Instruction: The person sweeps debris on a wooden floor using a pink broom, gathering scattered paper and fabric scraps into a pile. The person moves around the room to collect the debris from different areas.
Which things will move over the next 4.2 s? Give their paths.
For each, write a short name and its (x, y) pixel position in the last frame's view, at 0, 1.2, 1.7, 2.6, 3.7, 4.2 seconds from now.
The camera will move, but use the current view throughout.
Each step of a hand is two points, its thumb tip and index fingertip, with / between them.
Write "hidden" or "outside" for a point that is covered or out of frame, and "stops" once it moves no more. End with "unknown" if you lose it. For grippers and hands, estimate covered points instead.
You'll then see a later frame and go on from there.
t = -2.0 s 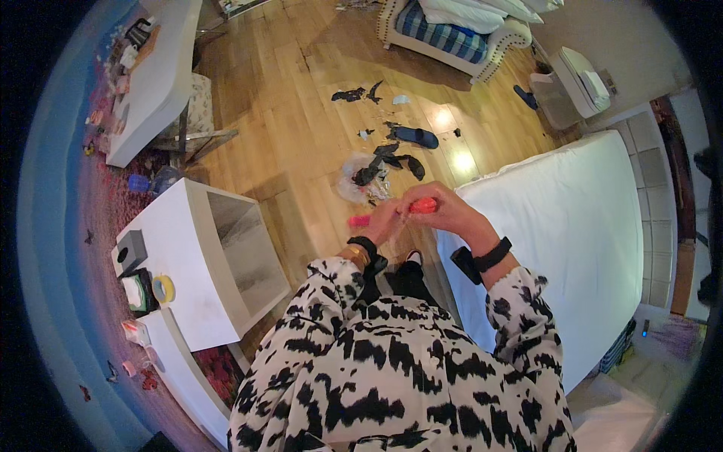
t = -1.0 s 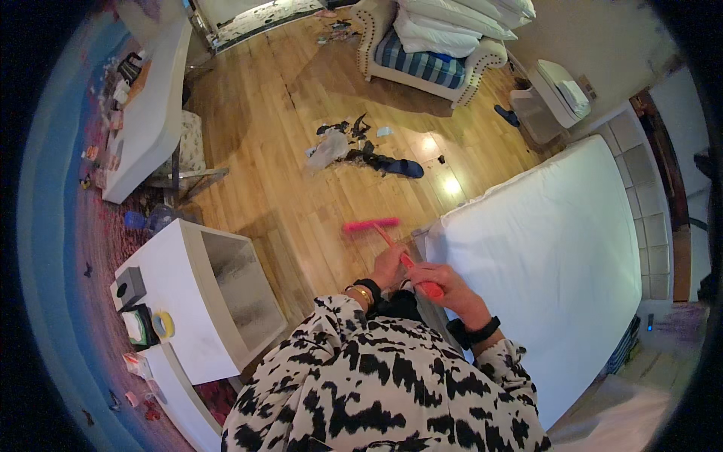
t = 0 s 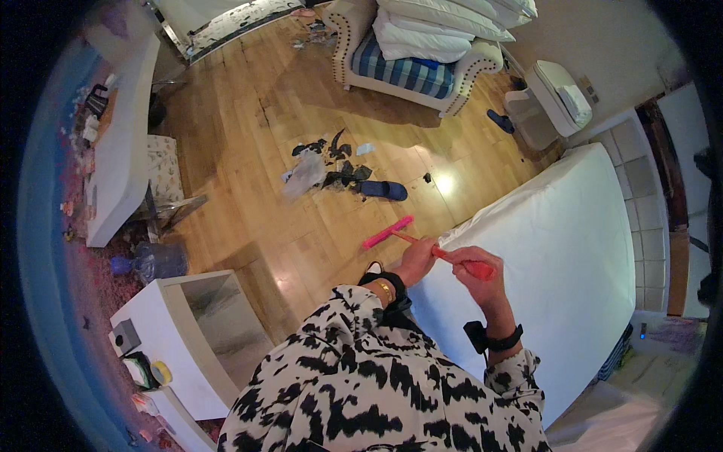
pink broom with red handle: (411, 240) (418, 191) (457, 196) (432, 160) (411, 127) (446, 173)
dark blue slipper: (384, 190) (384, 190) (442, 207) (445, 223) stops
left hand: (435, 252)/(435, 249) (431, 219)/(432, 217) (458, 235)/(459, 235) (431, 203)/(433, 198) (417, 173)/(417, 169) (432, 217)/(435, 213)
right hand: (455, 268)/(453, 260) (479, 231)/(481, 227) (481, 251)/(488, 244) (450, 201)/(454, 194) (422, 157)/(428, 147) (429, 188)/(436, 182)

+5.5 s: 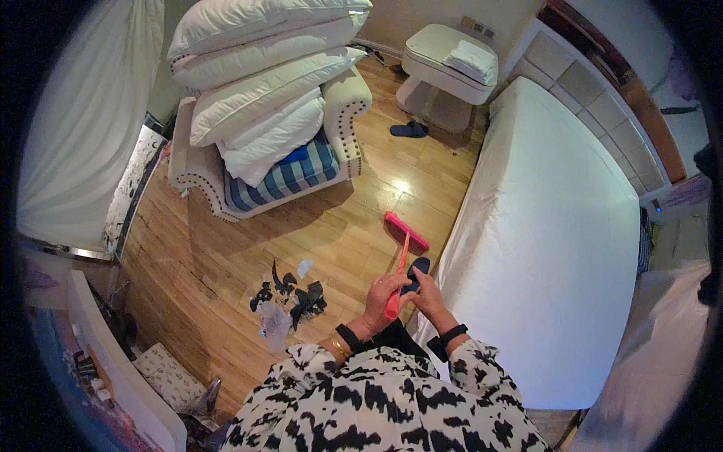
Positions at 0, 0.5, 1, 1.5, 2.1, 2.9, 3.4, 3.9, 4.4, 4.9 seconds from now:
pink broom with red handle: (402, 260) (385, 223) (366, 233) (326, 292) (315, 318) (302, 260) (261, 280) (232, 302) (251, 314) (289, 288)
left hand: (409, 294)/(408, 284) (397, 274)/(394, 267) (372, 280)/(368, 276) (327, 357)/(319, 350) (309, 376)/(303, 373) (299, 309)/(295, 305) (261, 308)/(253, 304) (251, 361)/(242, 358) (267, 377)/(261, 373) (282, 354)/(276, 348)
right hand: (410, 293)/(413, 271) (371, 260)/(372, 253) (358, 262)/(358, 257) (327, 316)/(324, 314) (321, 333)/(314, 329) (318, 267)/(315, 265) (271, 270)/(271, 270) (255, 317)/(253, 315) (272, 331)/(271, 329) (302, 303)/(303, 302)

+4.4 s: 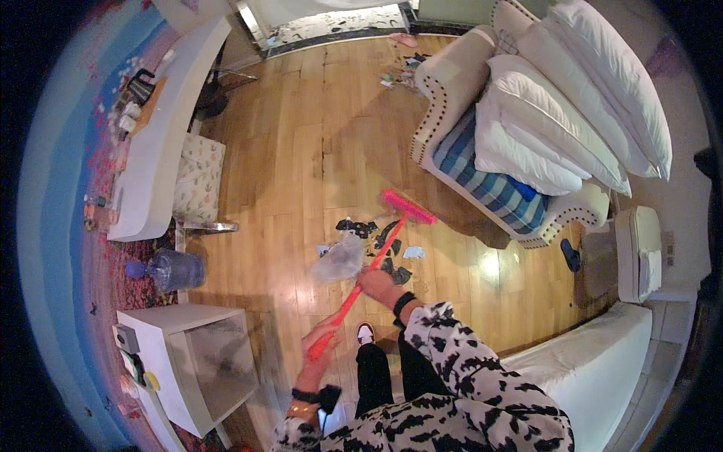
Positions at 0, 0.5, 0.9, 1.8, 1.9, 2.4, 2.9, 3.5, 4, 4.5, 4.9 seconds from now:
pink broom with red handle: (377, 261) (440, 288) (383, 297) (366, 337) (353, 313) (401, 351) (327, 368) (342, 292) (345, 312) (362, 308) (362, 316)
pile of dark scraps and paper: (373, 243) (373, 243) (379, 260) (364, 255) stops
translucent plastic bag: (340, 259) (340, 259) (340, 259) (340, 259) (340, 259) (340, 259) (340, 259) (340, 259) (340, 259) (340, 259) (336, 243)
left hand: (340, 338)/(338, 329) (385, 340)/(387, 331) (314, 358)/(315, 346) (347, 363)/(347, 356) (330, 340)/(329, 324) (389, 360)/(371, 329) (338, 364)/(334, 358) (359, 286)/(354, 284) (362, 309)/(358, 299) (379, 307)/(378, 300) (381, 307)/(378, 289)
right hand: (362, 284)/(363, 280) (417, 298)/(418, 297) (351, 309)/(354, 307) (365, 328)/(370, 321) (352, 304)/(360, 300) (371, 344)/(380, 338) (331, 382)/(330, 374) (330, 296)/(330, 290) (365, 322)/(363, 313) (363, 315)/(362, 308) (362, 353)/(355, 341)

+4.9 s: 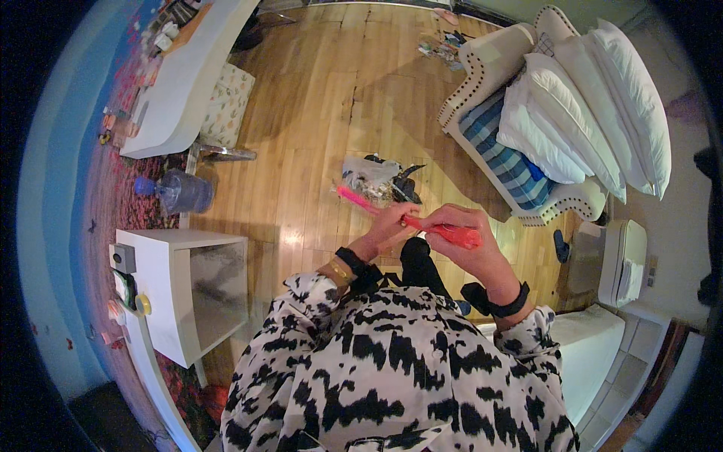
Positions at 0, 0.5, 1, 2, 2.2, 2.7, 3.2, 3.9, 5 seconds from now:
pink broom with red handle: (411, 221) (415, 214) (412, 169) (350, 237) (355, 203) (371, 132) (332, 141) (327, 91) (327, 195)
pile of dark scraps and paper: (399, 185) (420, 175) (410, 148) stops
translucent plastic bag: (368, 174) (394, 171) (394, 161) (371, 52) stops
left hand: (416, 227)/(415, 211) (420, 227)/(421, 221) (417, 178)/(414, 171) (358, 248)/(362, 237) (364, 217)/(367, 207) (372, 154)/(376, 142) (339, 161)/(341, 154) (362, 133)/(366, 127) (293, 174)/(300, 178)
right hand: (428, 236)/(425, 223) (423, 207)/(422, 202) (427, 181)/(425, 174) (357, 225)/(361, 223) (362, 188)/(363, 185) (385, 113)/(383, 104) (340, 118)/(341, 117) (363, 103)/(371, 106) (326, 191)/(330, 194)

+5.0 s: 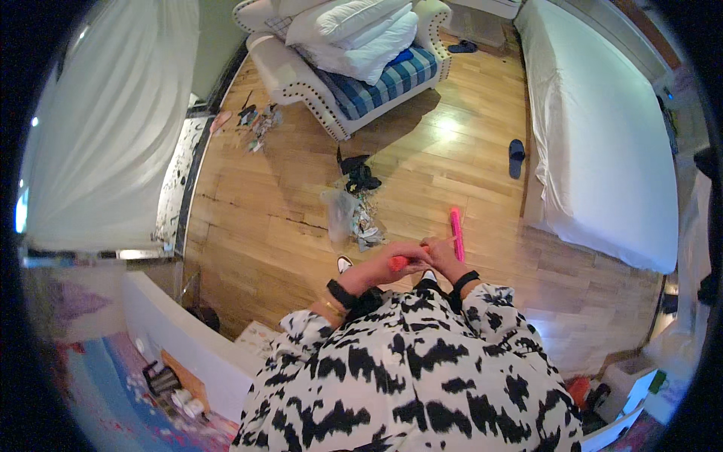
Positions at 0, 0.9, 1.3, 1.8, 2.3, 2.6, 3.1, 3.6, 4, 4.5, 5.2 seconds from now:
pink broom with red handle: (435, 245) (264, 202) (352, 190) (321, 162) (290, 159) (301, 158) (263, 183) (259, 193) (228, 181) (296, 244) (263, 233)
pile of dark scraps and paper: (359, 181) (359, 181) (359, 181) (359, 181) (359, 181) (359, 181) (359, 181) (359, 181) (291, 172) stops
left hand: (423, 270)/(428, 263) (214, 236)/(213, 224) (318, 200)/(320, 195) (288, 155)/(288, 155) (227, 183)/(226, 180) (252, 180)/(252, 180) (196, 208)/(194, 205) (221, 198)/(218, 195) (172, 205)/(169, 201) (252, 247)/(252, 241) (191, 246)/(190, 240)
right hand: (420, 251)/(422, 248) (264, 221)/(267, 218) (367, 198)/(370, 195) (332, 179)/(333, 177) (281, 189)/(283, 186) (299, 178)/(303, 178) (252, 205)/(254, 205) (271, 201)/(274, 203) (222, 201)/(224, 201) (309, 247)/(313, 248) (247, 238)/(249, 235)

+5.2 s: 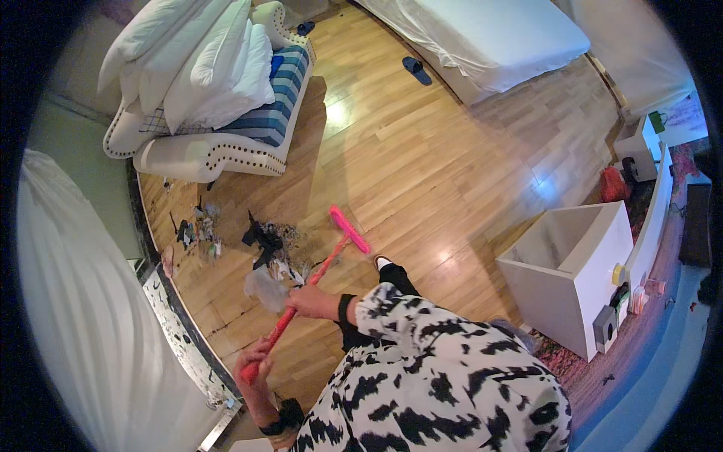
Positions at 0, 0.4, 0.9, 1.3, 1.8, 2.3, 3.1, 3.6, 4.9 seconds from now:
pink broom with red handle: (313, 280) (313, 302) (251, 314) (331, 281) (366, 250) (478, 202) (524, 148) (523, 94) (465, 128)
left hand: (268, 355)/(261, 351) (282, 342)/(279, 338) (213, 383)/(208, 377) (278, 345)/(274, 339) (304, 312)/(297, 302) (420, 209)/(424, 198) (532, 132)/(531, 130) (521, 86)/(519, 82) (458, 145)/(452, 137)
right hand: (297, 307)/(296, 303) (321, 300)/(324, 298) (255, 336)/(253, 330) (320, 294)/(322, 294) (330, 274)/(330, 268) (436, 207)/(437, 208) (510, 162)/(510, 163) (501, 108)/(501, 109) (440, 158)/(438, 158)

